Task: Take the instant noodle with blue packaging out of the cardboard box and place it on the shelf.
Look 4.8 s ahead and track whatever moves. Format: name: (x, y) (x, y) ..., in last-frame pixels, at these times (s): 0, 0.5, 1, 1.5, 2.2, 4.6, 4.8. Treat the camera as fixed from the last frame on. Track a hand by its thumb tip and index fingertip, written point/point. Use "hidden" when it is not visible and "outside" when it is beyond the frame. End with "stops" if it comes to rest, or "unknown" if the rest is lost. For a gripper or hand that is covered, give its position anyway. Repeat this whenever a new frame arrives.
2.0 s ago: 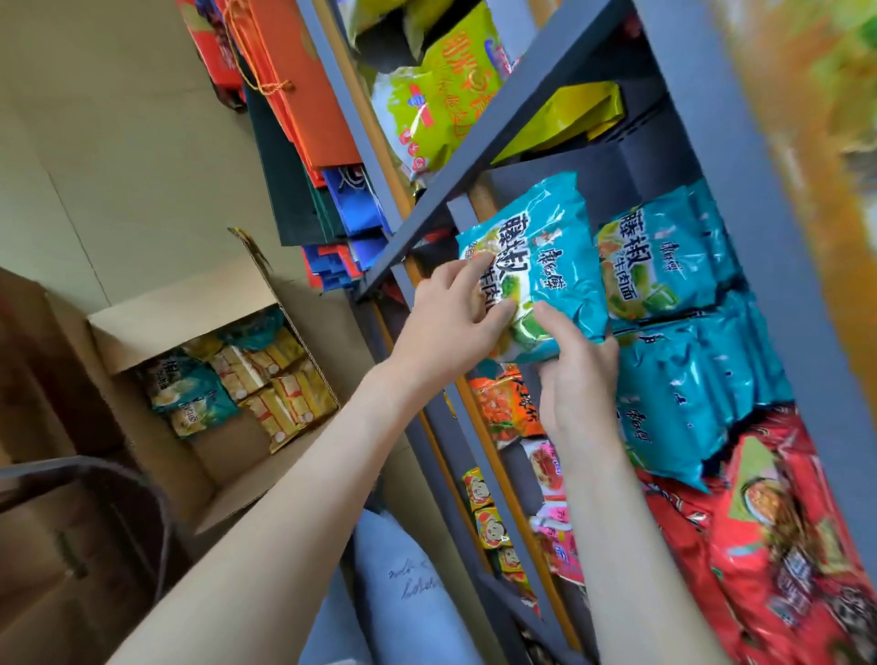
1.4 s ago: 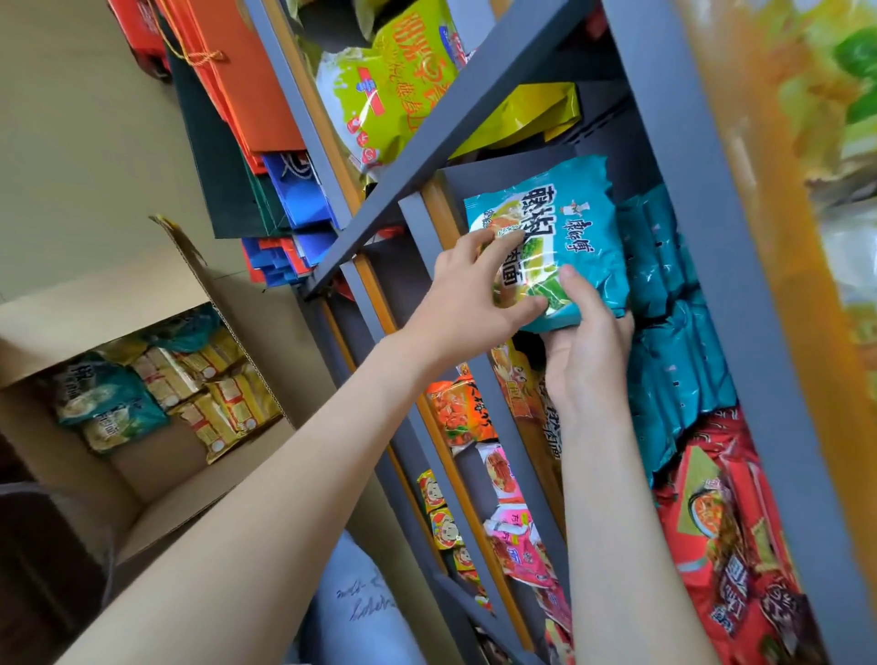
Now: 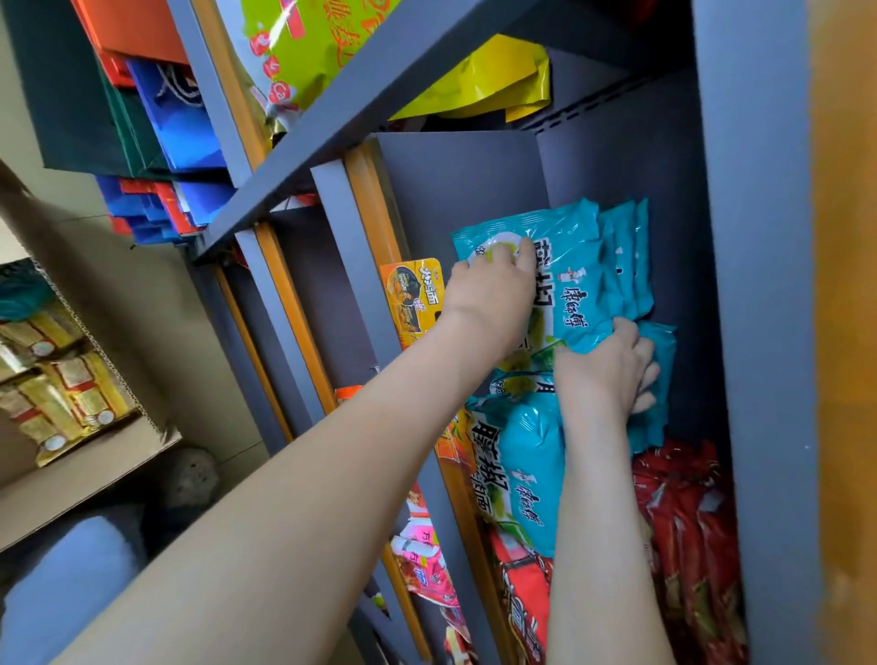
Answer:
blue instant noodle packet: (532, 285) (593, 267) stops
blue instant noodle packet: outside outside outside outside outside (579, 260) (517, 282)
left hand: (510, 300)/(525, 222) (364, 249)/(354, 216) outside outside outside (518, 288)/(548, 221) (513, 305)/(527, 197)
right hand: (569, 341)/(622, 318) (393, 288)/(414, 222) (36, 305)/(31, 260) outside outside (572, 278)/(603, 262) (533, 305)/(539, 279)

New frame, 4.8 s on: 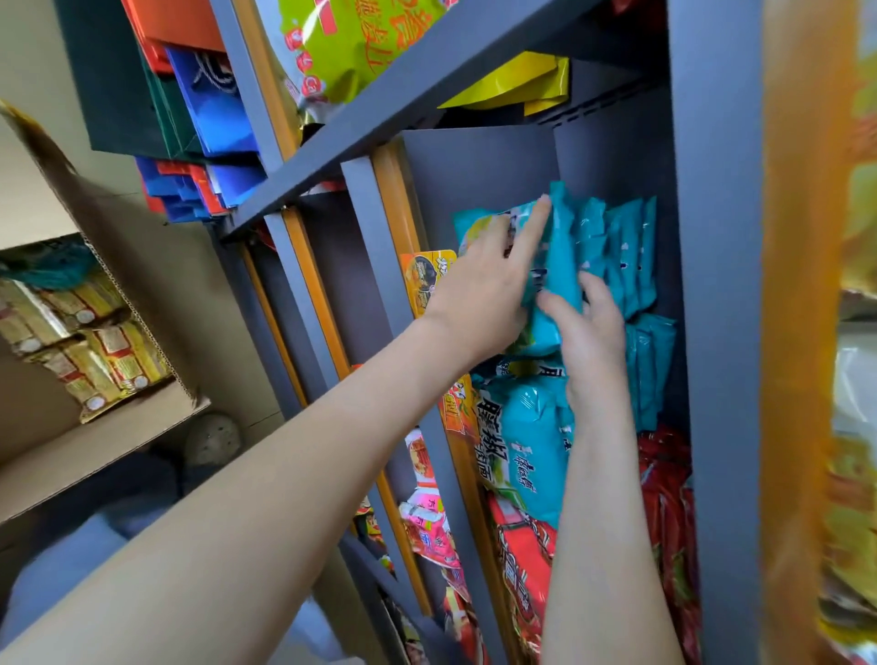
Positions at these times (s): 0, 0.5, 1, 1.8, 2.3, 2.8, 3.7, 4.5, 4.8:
blue instant noodle packet: (523, 274) (523, 277) (542, 274) stops
blue instant noodle packet: outside outside outside outside outside outside (91, 338) (517, 296) (521, 268)
left hand: (519, 294)/(537, 196) (536, 304)/(558, 217) (384, 292)/(380, 169) (2, 352)/outside outside outside (77, 378)/(82, 357) (424, 324)/(388, 231) (472, 301)/(457, 213)
right hand: (538, 295)/(545, 271) (542, 310)/(597, 260) (402, 294)/(466, 206) (63, 332)/(31, 264) (58, 334)/(63, 290) (48, 341)/(60, 300) (124, 323)/(150, 313) (493, 319)/(545, 283) (498, 311)/(560, 263)

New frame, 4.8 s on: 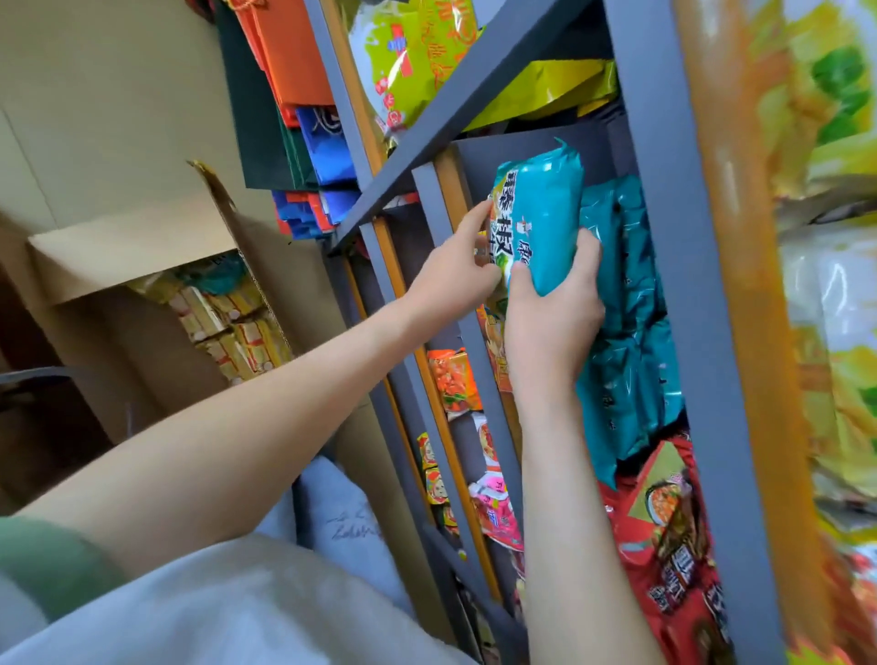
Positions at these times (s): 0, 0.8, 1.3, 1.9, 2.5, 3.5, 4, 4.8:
blue instant noodle packet: (537, 224) (540, 255) (546, 261) (543, 274) stops
blue instant noodle packet: (215, 274) (215, 274) (215, 274) (215, 274) (215, 274) (193, 304) (215, 260) (475, 266)
left hand: (508, 262)/(496, 194) (526, 292)/(511, 227) (529, 290)/(529, 239) (341, 275)/(334, 237) (188, 310)/(183, 305) (194, 308)/(190, 317) (228, 309)/(245, 308) (454, 331)/(465, 286)
right hand: (522, 261)/(575, 221) (552, 266)/(594, 228) (546, 290)/(605, 237) (362, 286)/(377, 212) (225, 299)/(204, 270) (213, 318)/(233, 295) (237, 254)/(259, 255) (468, 266)/(500, 252)

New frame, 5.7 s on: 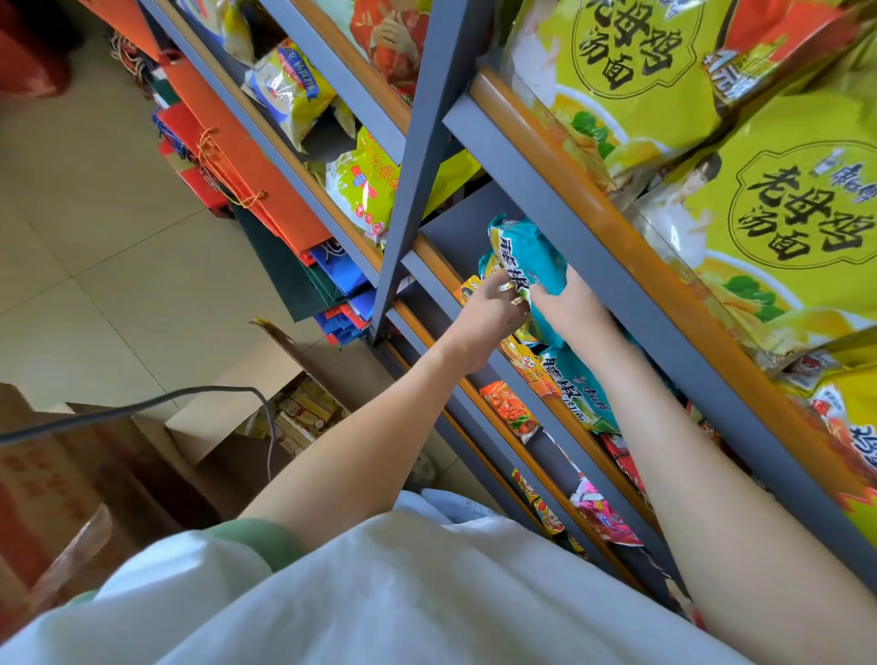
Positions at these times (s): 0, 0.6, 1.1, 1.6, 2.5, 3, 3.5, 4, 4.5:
blue instant noodle packet: (528, 267) (510, 261) (512, 270) (495, 266) (515, 286) (510, 277) (513, 280) (517, 282) (514, 294)
left hand: (513, 325)/(513, 281) (512, 331)/(499, 281) (505, 326)/(501, 302) (529, 304)/(520, 298) (505, 326)/(498, 309) (515, 302)/(495, 277) (517, 311)/(481, 263) (504, 313)/(491, 262) (430, 338)/(399, 283)
right hand: (535, 277)/(555, 253) (511, 265)/(522, 233) (514, 272)/(530, 224) (496, 278)/(506, 228) (521, 299)/(529, 254) (524, 293)/(543, 237) (520, 310)/(533, 253) (536, 324)/(534, 259) (454, 335)/(454, 270)

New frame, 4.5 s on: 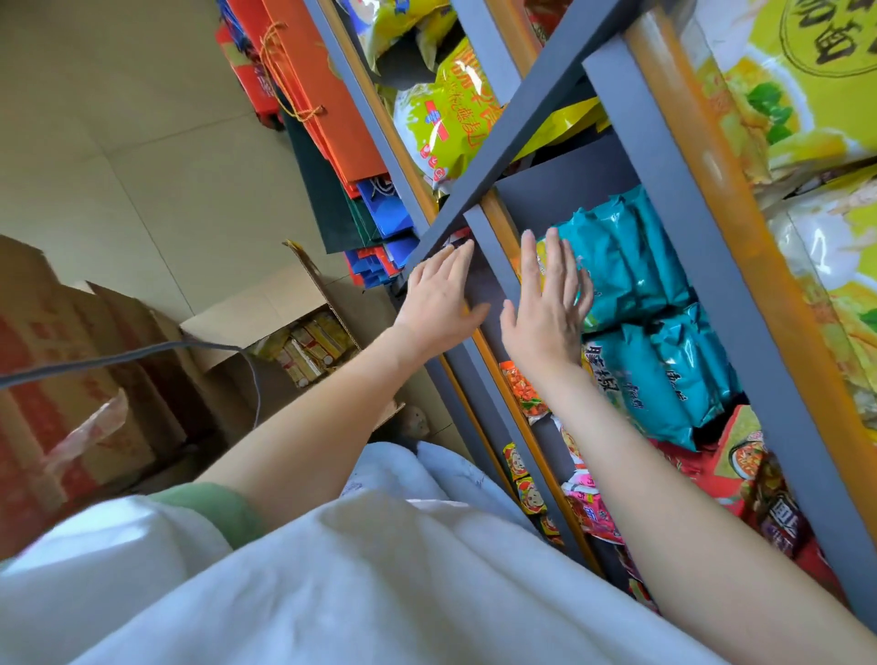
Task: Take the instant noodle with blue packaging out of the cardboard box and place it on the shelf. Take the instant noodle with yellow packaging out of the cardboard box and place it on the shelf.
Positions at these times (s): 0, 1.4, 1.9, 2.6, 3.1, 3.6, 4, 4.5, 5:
yellow instant noodle packet: hidden (324, 389) (328, 390) (330, 385) (297, 353) (364, 297) (487, 256) (536, 228) (533, 221)
left hand: (487, 300)/(468, 237) (333, 388)/(324, 391) (349, 383)/(345, 386) (338, 383)/(334, 390) (315, 350)/(292, 355) (370, 285)/(355, 282) (455, 271)/(457, 243) (496, 240)/(511, 213) (503, 230)/(504, 210)
right hand: (512, 304)/(533, 236) (353, 377)/(335, 347) (346, 375)/(331, 349) (344, 379)/(326, 351) (321, 375)/(309, 336) (370, 319)/(376, 304) (478, 270)/(487, 259) (529, 233)/(542, 220) (518, 224)/(532, 218)

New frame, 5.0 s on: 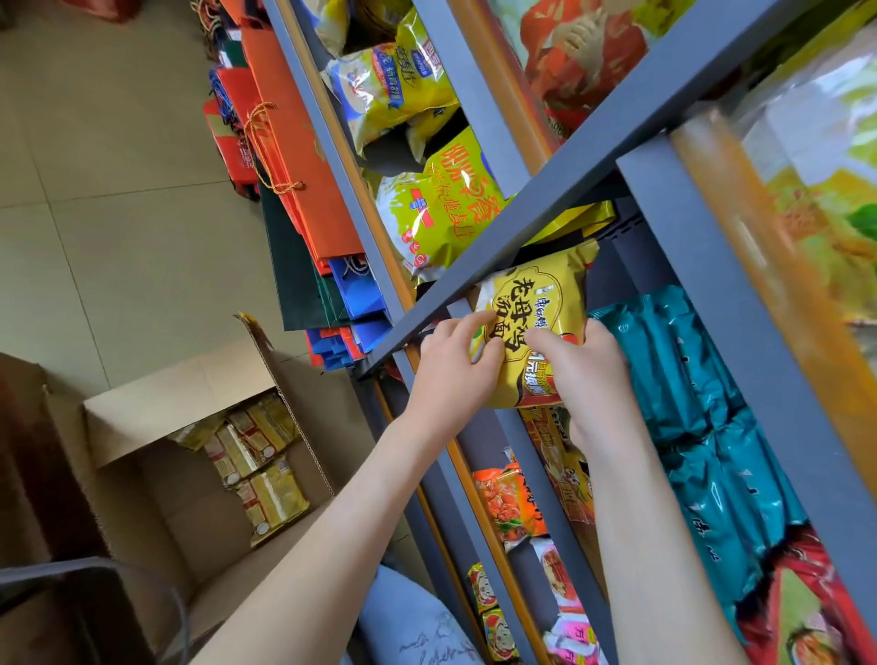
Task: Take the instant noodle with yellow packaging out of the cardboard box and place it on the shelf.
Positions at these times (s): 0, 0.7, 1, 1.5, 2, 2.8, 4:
yellow instant noodle packet: (534, 326) (587, 298) (578, 275) (597, 258) (615, 249) (624, 250) (527, 261)
left hand: (498, 333)/(497, 308) (556, 293)/(539, 268) (551, 272)/(536, 255) (570, 281)/(572, 251) (583, 293)/(627, 277) (598, 285)/(635, 254) (353, 340)/(361, 325)
right hand: (521, 330)/(533, 321) (606, 286)/(602, 297) (603, 262)/(605, 263) (610, 246)/(627, 229) (652, 252)/(671, 216) (672, 257)/(707, 226) (364, 337)/(357, 299)

